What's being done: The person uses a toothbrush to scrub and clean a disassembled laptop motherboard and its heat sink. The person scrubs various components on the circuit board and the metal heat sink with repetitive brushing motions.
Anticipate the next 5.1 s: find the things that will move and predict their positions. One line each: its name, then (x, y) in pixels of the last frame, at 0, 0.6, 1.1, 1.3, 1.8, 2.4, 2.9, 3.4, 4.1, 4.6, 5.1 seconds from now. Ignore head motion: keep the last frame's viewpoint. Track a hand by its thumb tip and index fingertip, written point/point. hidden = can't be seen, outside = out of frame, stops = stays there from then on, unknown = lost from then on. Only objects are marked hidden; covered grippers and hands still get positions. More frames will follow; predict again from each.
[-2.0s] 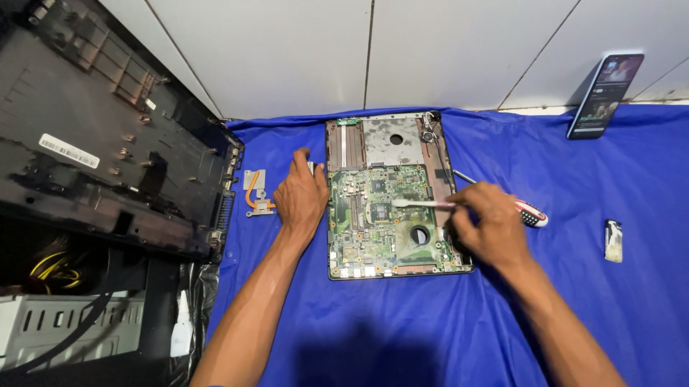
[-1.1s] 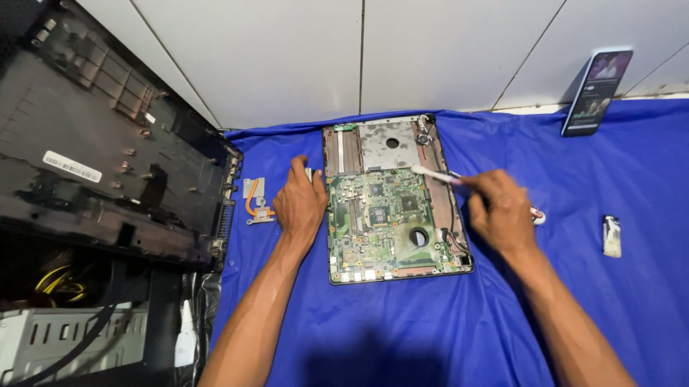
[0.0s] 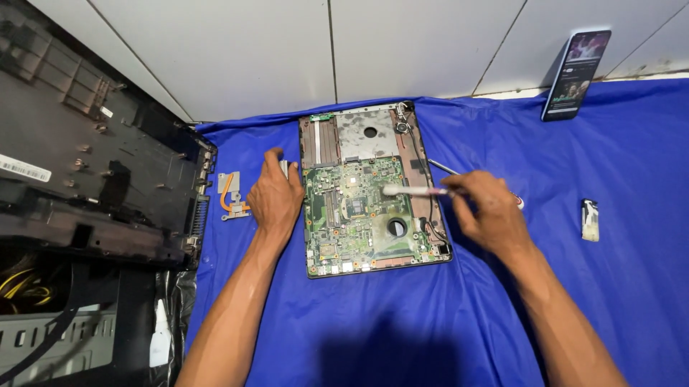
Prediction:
white and pink toothbrush: (426, 190) (432, 206) (422, 201) (417, 204) (393, 216) (357, 211) (333, 248) (358, 221) (339, 233) (391, 224) (389, 240)
left hand: (292, 169)/(280, 156) (293, 169)/(279, 156) (295, 170)/(281, 156) (294, 170)/(280, 156) (293, 171)/(279, 158) (294, 171)/(279, 159) (297, 236)/(299, 213) stops
right hand: (455, 191)/(446, 185) (448, 195)/(460, 201) (439, 193)/(450, 198) (432, 195)/(443, 201) (411, 209)/(422, 210) (380, 216)/(371, 212) (350, 287)/(336, 257) (389, 223)/(373, 222) (347, 200)/(367, 206) (405, 196)/(422, 208) (404, 210)/(420, 221)

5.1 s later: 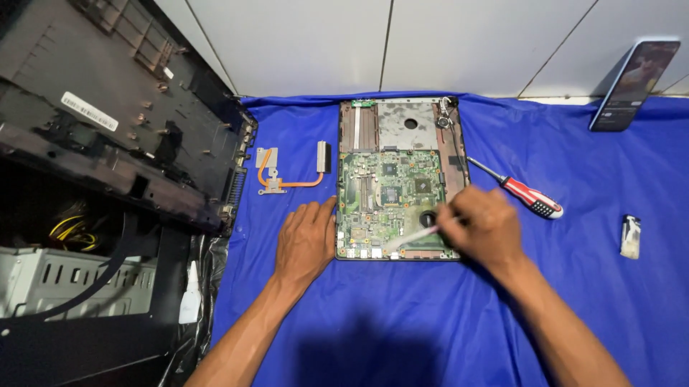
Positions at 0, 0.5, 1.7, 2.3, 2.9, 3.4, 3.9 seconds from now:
white and pink toothbrush: (420, 233) (425, 207) (380, 179) (364, 188) (441, 157) (459, 171) (474, 186)
right hand: (439, 205)/(454, 219) (454, 183)/(466, 200) (391, 224)/(381, 196) (375, 234)/(364, 205) (477, 168)/(455, 158) (492, 186)/(477, 176) (505, 165)/(519, 185)

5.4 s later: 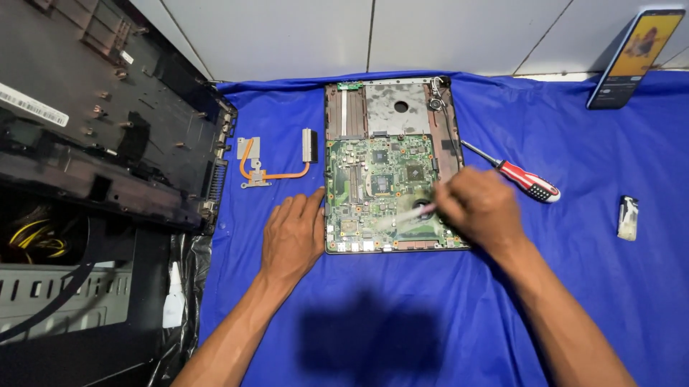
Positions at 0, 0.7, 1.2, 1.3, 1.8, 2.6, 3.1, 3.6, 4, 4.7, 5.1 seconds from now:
white and pink toothbrush: (415, 213) (410, 223) (389, 228) (393, 200) (364, 233) (365, 181) (355, 171) (383, 152) (391, 142) (445, 147) (452, 148)
right hand: (435, 183)/(452, 200) (431, 190)/(450, 206) (398, 212)/(414, 212) (403, 203)/(408, 187) (391, 288)/(373, 246) (393, 229)/(373, 198) (369, 212)/(366, 179) (421, 155)/(397, 148) (427, 152)/(407, 146) (476, 168)/(462, 159) (481, 167)/(466, 156)

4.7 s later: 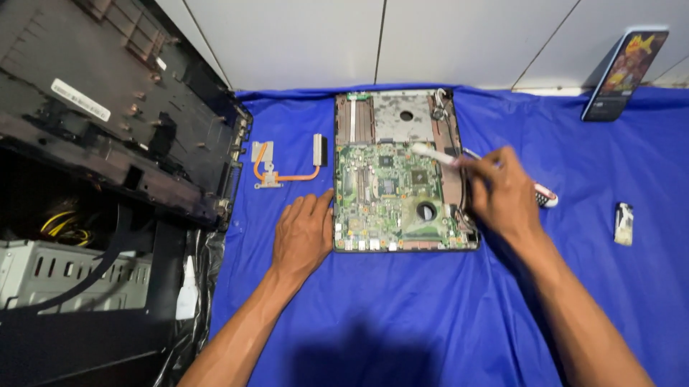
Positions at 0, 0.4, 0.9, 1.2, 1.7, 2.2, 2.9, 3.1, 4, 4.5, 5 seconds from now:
white and pink toothbrush: (446, 158) (452, 159) (451, 169) (464, 161) (428, 182) (450, 179) (431, 209) (421, 212) (403, 199) (379, 231) (389, 204)
right hand: (474, 178)/(461, 169) (479, 177)/(466, 166) (478, 180)/(468, 173) (489, 176)/(484, 169) (452, 190)/(447, 188) (470, 182)/(478, 188) (452, 191)/(462, 201) (441, 196)/(454, 204) (424, 192)/(436, 199) (406, 258)/(389, 236) (413, 201)/(407, 198)

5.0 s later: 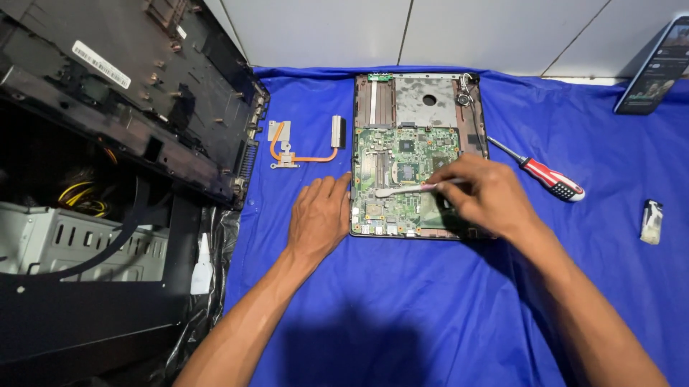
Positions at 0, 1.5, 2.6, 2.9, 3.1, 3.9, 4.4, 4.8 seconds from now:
white and pink toothbrush: (412, 188) (407, 206) (423, 209) (440, 204) (434, 210) (434, 163) (389, 168) (382, 154)
right hand: (437, 185)/(432, 183) (419, 173)/(423, 165) (438, 182)/(443, 184) (460, 175)/(462, 178) (459, 178)/(456, 175) (460, 176)/(457, 163) (394, 210)/(385, 186) (386, 186)/(384, 169)

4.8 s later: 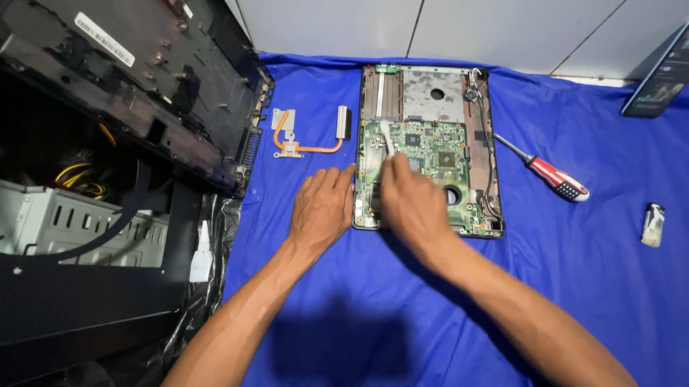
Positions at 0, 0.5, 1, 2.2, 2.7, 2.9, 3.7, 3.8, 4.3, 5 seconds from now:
white and pink toothbrush: (391, 147) (374, 158) (390, 147) (428, 163) (462, 145) (459, 156) (501, 141) (483, 160) (468, 171) (490, 171)
right hand: (394, 180)/(392, 163) (374, 192)/(374, 183) (398, 183)/(393, 172) (418, 205)/(418, 192) (453, 182)/(456, 167) (459, 192)/(459, 181) (526, 157)/(522, 150) (505, 168)/(504, 166) (484, 176)/(487, 173) (521, 152)/(533, 168)

